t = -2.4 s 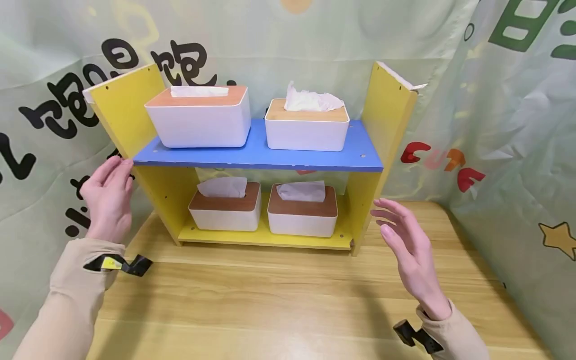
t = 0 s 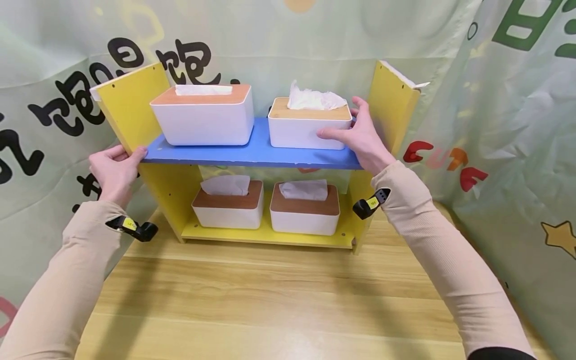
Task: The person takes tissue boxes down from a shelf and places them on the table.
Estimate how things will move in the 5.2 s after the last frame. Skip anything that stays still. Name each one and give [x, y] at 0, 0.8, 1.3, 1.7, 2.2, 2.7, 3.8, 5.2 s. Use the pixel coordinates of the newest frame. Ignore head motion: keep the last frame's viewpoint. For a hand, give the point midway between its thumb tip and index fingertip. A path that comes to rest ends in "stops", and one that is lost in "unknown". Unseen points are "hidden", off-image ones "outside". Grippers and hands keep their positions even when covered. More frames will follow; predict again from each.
right hand: [342, 111] [331, 113] [332, 112] [332, 112] [326, 116] [324, 118] [321, 115] [335, 109]

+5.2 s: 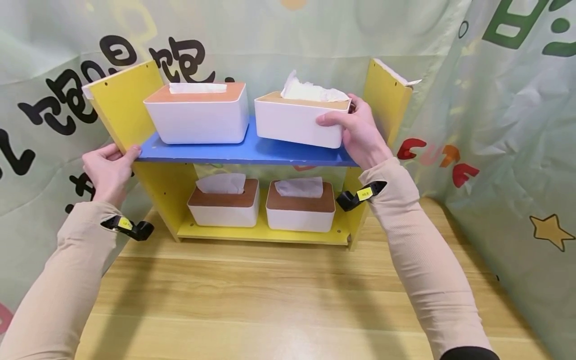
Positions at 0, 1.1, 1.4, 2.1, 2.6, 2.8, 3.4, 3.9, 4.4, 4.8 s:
white tissue box with light bamboo lid: [302, 118] [328, 139] [336, 155] [364, 195] [388, 223] [395, 227] [419, 249] [430, 246] [419, 236] [413, 236]
right hand: [329, 106] [361, 127] [372, 143] [400, 188] [426, 218] [434, 227] [456, 248] [464, 244] [450, 232] [444, 233]

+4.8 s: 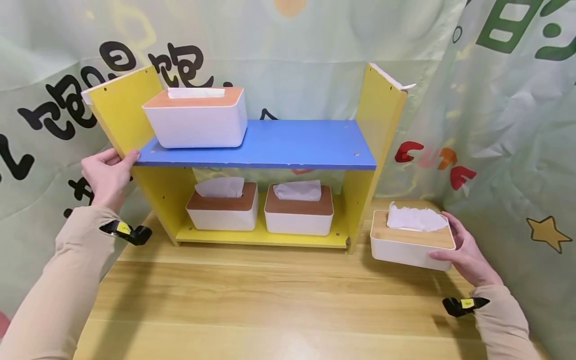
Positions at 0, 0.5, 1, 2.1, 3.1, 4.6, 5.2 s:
white tissue box with light bamboo lid: [411, 238] [408, 237] [404, 237] [401, 236] [400, 237] [405, 232] [403, 228]
right hand: [442, 235] [437, 232] [432, 228] [431, 237] [432, 241] [429, 235] [434, 232]

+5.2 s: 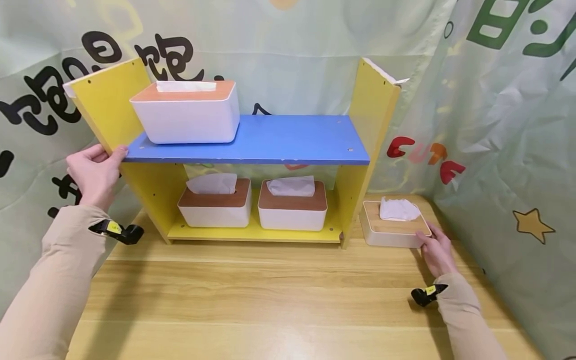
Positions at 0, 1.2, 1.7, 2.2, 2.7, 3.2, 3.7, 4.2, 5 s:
right hand: [425, 226] [426, 223] [426, 223] [425, 223] [424, 223] [424, 224] [429, 223] [433, 222] [427, 205]

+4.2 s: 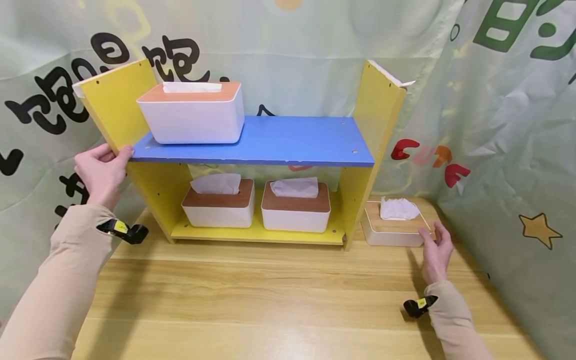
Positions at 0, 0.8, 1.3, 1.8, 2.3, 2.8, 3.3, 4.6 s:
right hand: [437, 225] [431, 208] [429, 201] [419, 195] [395, 191] [361, 177] [329, 161] [265, 112]

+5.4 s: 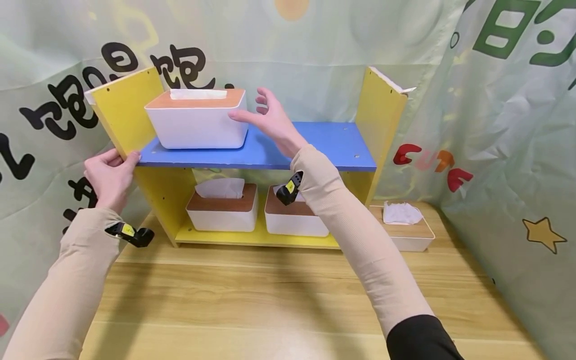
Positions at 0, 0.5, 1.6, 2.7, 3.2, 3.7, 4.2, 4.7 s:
right hand: [249, 96] [243, 97] [237, 99] [226, 104] [222, 106] [228, 100] stops

